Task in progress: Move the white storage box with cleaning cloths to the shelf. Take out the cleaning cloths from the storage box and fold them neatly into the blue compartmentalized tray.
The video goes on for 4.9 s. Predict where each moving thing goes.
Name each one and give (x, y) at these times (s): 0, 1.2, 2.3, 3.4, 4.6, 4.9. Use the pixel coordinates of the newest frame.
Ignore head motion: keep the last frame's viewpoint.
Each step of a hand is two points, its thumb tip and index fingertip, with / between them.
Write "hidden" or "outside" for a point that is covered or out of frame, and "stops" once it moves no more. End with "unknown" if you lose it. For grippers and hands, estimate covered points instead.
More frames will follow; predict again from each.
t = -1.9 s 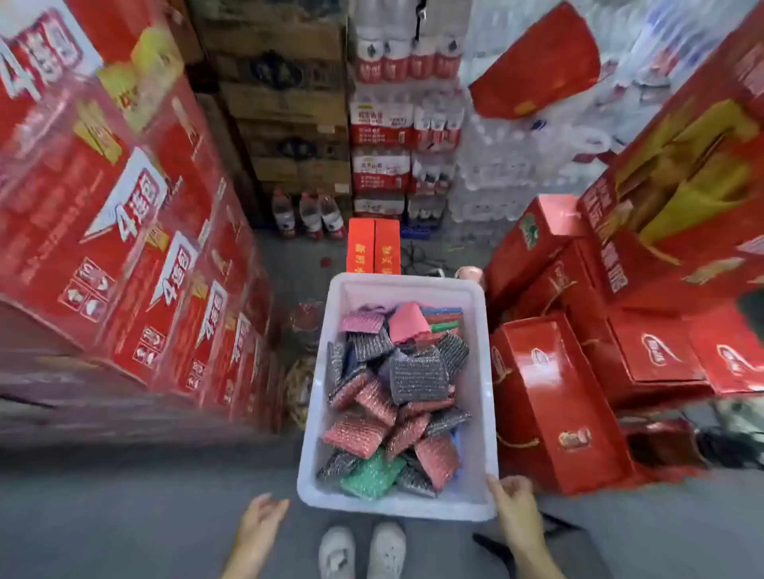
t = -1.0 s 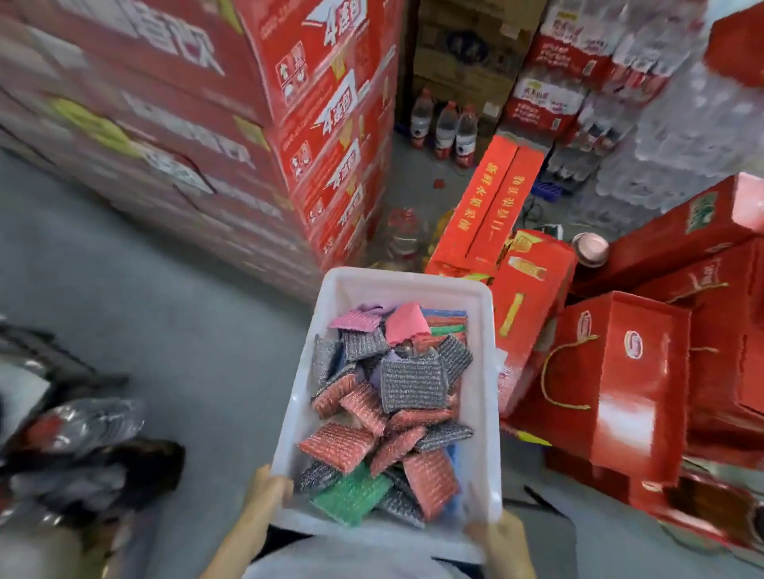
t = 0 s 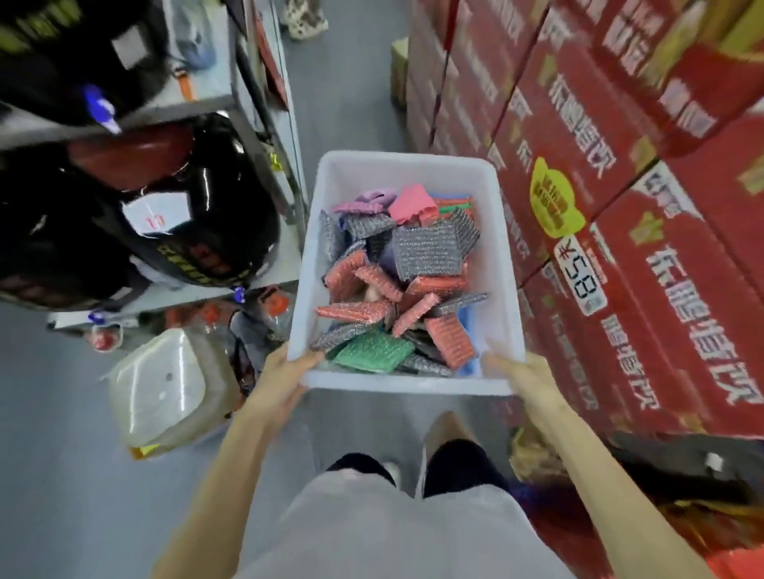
white plastic storage box: (406, 272) outside outside outside outside outside
gray scouring cloth: (427, 251) (427, 251) (427, 251) (427, 251) outside outside
left hand: (322, 357)/(322, 344) outside outside outside outside outside
right hand: (485, 359)/(487, 353) outside outside outside outside outside

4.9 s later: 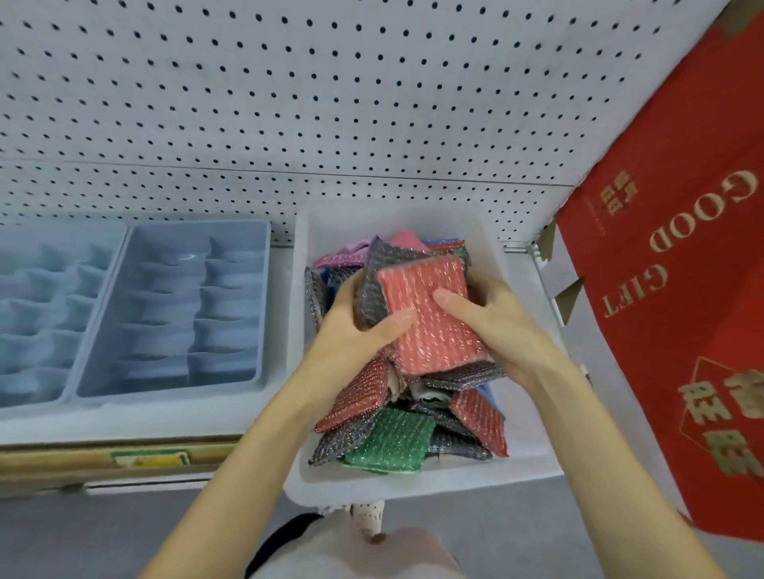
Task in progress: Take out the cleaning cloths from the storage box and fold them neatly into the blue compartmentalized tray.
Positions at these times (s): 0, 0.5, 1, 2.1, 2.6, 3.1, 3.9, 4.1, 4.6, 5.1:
red scouring cloth: hidden (458, 344) (486, 310) (236, 351) outside outside (19, 211) outside (12, 203) outside
purple scouring cloth: hidden (412, 314) (453, 266) (237, 243) outside outside outside outside outside outside
red scouring cloth: hidden hidden hidden (311, 387) (46, 367) outside outside outside outside outside
red scouring cloth: (430, 314) (332, 304) (301, 306) (207, 317) outside outside outside outside outside outside
gray scouring cloth: (382, 272) (286, 279) (246, 288) (186, 310) outside outside outside outside outside outside
left hand: (426, 307)/(385, 269) (328, 301)/(311, 274) (289, 294)/(273, 280) (259, 323)/(227, 297) outside/(15, 297) outside outside outside outside outside
right hand: (435, 294)/(431, 276) (444, 365)/(437, 306) (473, 304)/(474, 282) (276, 303)/(300, 279) (59, 266)/(62, 265) (129, 241)/(126, 252) (163, 234)/(153, 225) (152, 226)/(140, 215) (168, 234)/(164, 220) (94, 319)/(108, 318)

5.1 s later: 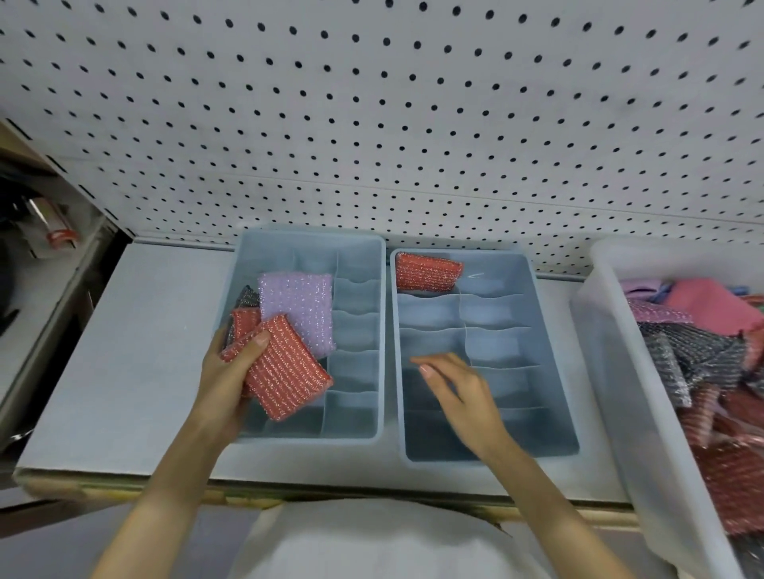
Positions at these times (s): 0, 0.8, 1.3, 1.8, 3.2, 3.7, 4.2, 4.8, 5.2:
purple scouring cloth: (298, 308) (437, 265) (414, 276) (420, 254) stops
red scouring cloth: (281, 367) (316, 382) (326, 376) (366, 344) (409, 263) (413, 268) (421, 268) stops
red scouring cloth: (245, 324) (309, 303) (311, 311) (338, 299) (337, 335) (335, 337) (354, 337) (433, 274) (407, 290)
gray scouring cloth: (247, 297) (322, 283) (328, 293) (347, 279) (332, 286) (333, 287) (349, 287) (316, 310) (332, 324)
left hand: (267, 333)/(253, 312) (315, 326)/(303, 298) (321, 329)/(306, 307) (359, 314)/(335, 293) (321, 302)/(319, 301) (321, 304)/(319, 302) (339, 304)/(341, 298) (287, 302)/(297, 295) (307, 318)/(317, 309)
right hand: (423, 372)/(411, 363) (462, 258)/(463, 249) (427, 270)/(425, 259) (353, 357)/(366, 326) (438, 261)/(430, 260) (429, 269)/(429, 262) (437, 265)/(434, 256) (460, 277)/(450, 253) (424, 293)/(423, 281)

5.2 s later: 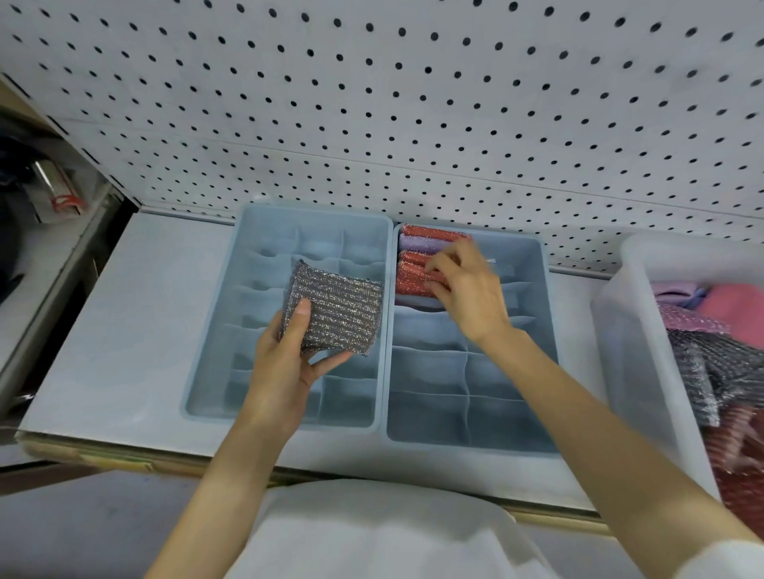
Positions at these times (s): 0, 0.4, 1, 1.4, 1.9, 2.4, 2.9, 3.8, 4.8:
gray scouring cloth: (334, 309) (383, 316) (416, 291) (414, 282) stops
gray scouring cloth: hidden (349, 310) (350, 322) (392, 328) (423, 289) (409, 299) (417, 290) (412, 301) (441, 310)
left hand: (306, 302)/(318, 293) (354, 304)/(366, 298) (320, 311)/(340, 304) (357, 313)/(376, 308) (401, 360)/(382, 308) (390, 366)/(377, 313) (388, 364)/(374, 311) (387, 363)/(373, 315) outside/(741, 445)
right hand: (434, 282)/(434, 269) (385, 321)/(389, 286) (440, 286)/(435, 276) (429, 287)/(424, 258) (445, 291)/(452, 280) (448, 299)/(425, 295) (450, 301)/(437, 268) (442, 308)/(438, 298) outside

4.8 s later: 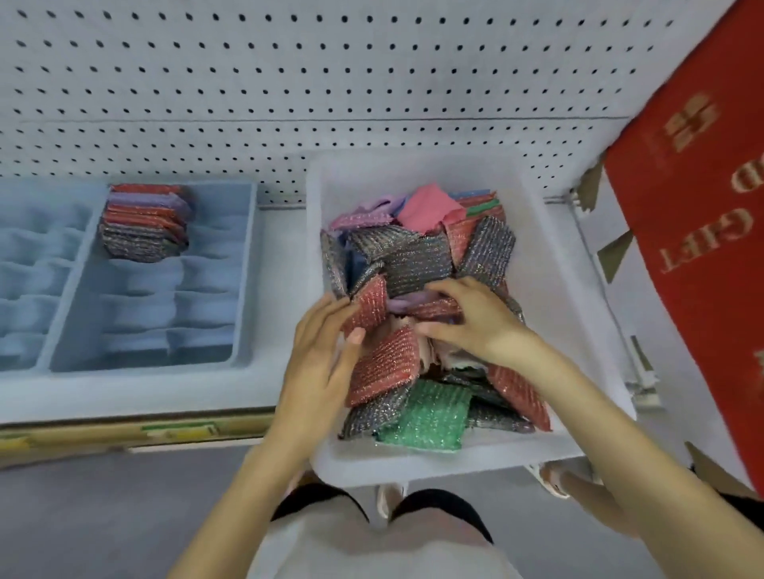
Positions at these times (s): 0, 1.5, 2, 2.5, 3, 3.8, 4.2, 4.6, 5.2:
gray scouring cloth: (384, 242) (384, 242) (390, 235) (373, 287) (402, 320) (283, 363) outside (1, 274) (40, 272)
gray scouring cloth: hidden hidden (370, 300) (358, 317) (375, 338) (224, 297) outside outside outside
red scouring cloth: hidden (310, 323) (234, 332) (244, 328) (263, 361) (243, 411) outside outside outside
red scouring cloth: (382, 364) (240, 291) (158, 317) (168, 323) (186, 367) (104, 401) outside outside outside
gray scouring cloth: (375, 413) (297, 397) (243, 396) (259, 392) (286, 428) (219, 476) hidden hidden hidden
left hand: (357, 328)/(360, 305) (282, 337)/(282, 311) (211, 345)/(212, 320) (221, 343)/(217, 317) (244, 383)/(235, 353) (157, 408)/(186, 343) outside outside outside
right hand: (412, 330)/(421, 289) (409, 256)/(396, 251) (390, 242)/(404, 246) (380, 285)/(392, 289) (398, 320)/(396, 310) (310, 340)/(294, 314) (16, 377)/(58, 330) (147, 273)/(139, 242) (151, 272)/(144, 261)

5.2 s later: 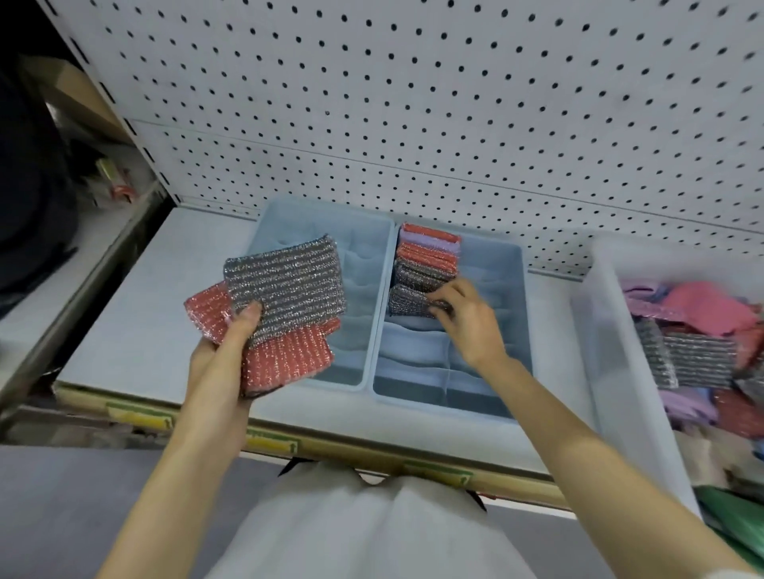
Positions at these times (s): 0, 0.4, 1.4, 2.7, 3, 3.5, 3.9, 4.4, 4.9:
gray scouring cloth: (286, 286) (346, 299) (416, 299) stops
red scouring cloth: (286, 358) (329, 358) (284, 333) (373, 341) (386, 339) (418, 314) (409, 317) (443, 328) hidden
red scouring cloth: (330, 326) (371, 339) (330, 313) (398, 289) (339, 342) (291, 352) (292, 365) (362, 374) (419, 327)
red scouring cloth: (210, 310) (272, 300) (240, 299) (321, 300) (306, 308) (232, 330) (234, 340) (316, 332) (293, 356)
gray scouring cloth: hidden hidden hidden hidden (332, 395) (289, 406) (290, 421) (346, 427) (307, 418)
left hand: (258, 307)/(260, 298) (317, 309)/(317, 297) (263, 308)/(271, 303) (339, 315)/(340, 297) (320, 320)/(320, 306) (234, 339)/(245, 332) (233, 354)/(246, 344) (315, 351)/(326, 341) (273, 358)/(289, 354)
right hand: (435, 309)/(433, 298) (433, 270)/(432, 250) (442, 301)/(443, 291) (375, 352)/(392, 340) (389, 352)/(401, 339) (438, 322)/(433, 306) (425, 324)/(424, 314) (379, 355)/(386, 319) (441, 334)/(447, 326)

